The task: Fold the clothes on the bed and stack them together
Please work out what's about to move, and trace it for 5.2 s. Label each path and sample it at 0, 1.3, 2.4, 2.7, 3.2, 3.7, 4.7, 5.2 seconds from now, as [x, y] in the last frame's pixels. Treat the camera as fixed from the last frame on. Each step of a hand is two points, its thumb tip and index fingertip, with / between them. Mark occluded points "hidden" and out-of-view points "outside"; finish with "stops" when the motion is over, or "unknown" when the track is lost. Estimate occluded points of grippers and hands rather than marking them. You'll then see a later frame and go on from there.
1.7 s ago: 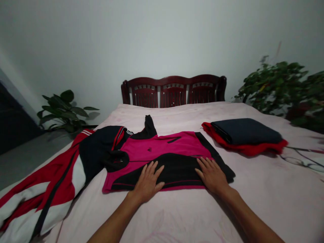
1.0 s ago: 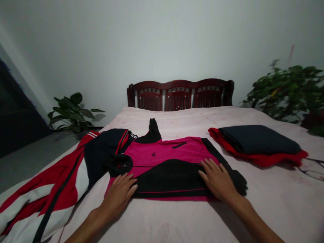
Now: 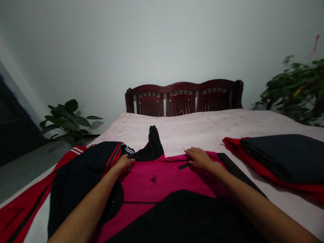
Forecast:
pink and black jacket: [175, 196] [177, 205] [182, 201] [181, 202] [180, 207] [183, 214] [186, 216] [185, 218]
left hand: [133, 159]/[132, 159] [122, 180]/[126, 172] [167, 167]/[170, 157] [179, 202]/[182, 186] [172, 205]/[179, 186] [163, 185]/[167, 184] [157, 194]/[163, 183] [166, 203]/[169, 204]
right hand: [190, 161]/[186, 152] [208, 170]/[207, 170] [187, 178]/[187, 180] [179, 153]/[182, 162] [196, 150]/[195, 146] [215, 158]/[216, 147] [238, 171]/[227, 166] unknown

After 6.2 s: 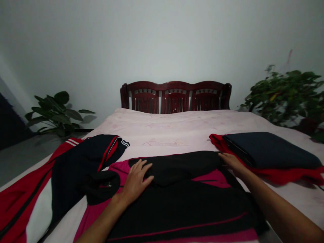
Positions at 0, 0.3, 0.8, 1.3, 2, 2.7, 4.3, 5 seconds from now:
left hand: [152, 176]/[151, 165] [157, 194]/[160, 191] [130, 169]/[129, 163] [136, 167]/[135, 160] [156, 200]/[158, 184] [154, 197]/[156, 184] stops
right hand: [218, 152]/[218, 156] [220, 154]/[219, 157] [198, 162]/[197, 153] [204, 162]/[207, 152] [220, 186]/[221, 176] [242, 189]/[237, 185] [229, 165]/[225, 156] unknown

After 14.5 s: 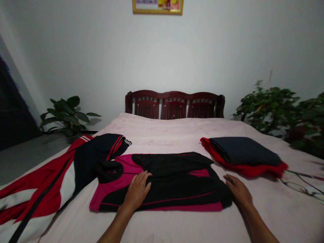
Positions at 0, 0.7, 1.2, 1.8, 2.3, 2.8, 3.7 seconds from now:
pink and black jacket: [162, 181] [162, 181] [162, 181] [162, 181] [162, 179] [146, 178] [142, 178]
left hand: [149, 182]/[151, 175] [148, 183]/[151, 175] [148, 183]/[151, 175] [198, 181]/[194, 168] [199, 175]/[194, 164] [165, 164]/[165, 157] [162, 185]/[163, 186]
right hand: [227, 181]/[223, 176] [227, 181]/[223, 176] [227, 181]/[223, 176] [216, 171]/[214, 171] [215, 164]/[204, 166] unknown

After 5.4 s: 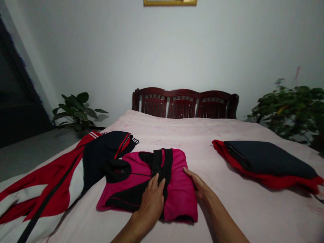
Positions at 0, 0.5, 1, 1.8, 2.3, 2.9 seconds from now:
pink and black jacket: [151, 184] [185, 188] [156, 187] [157, 189] [158, 189] [160, 189]
left hand: [157, 195]/[163, 179] [190, 195]/[190, 179] [121, 177]/[125, 177] [141, 170]/[139, 166] [145, 180]/[141, 166] [142, 182]/[135, 173]

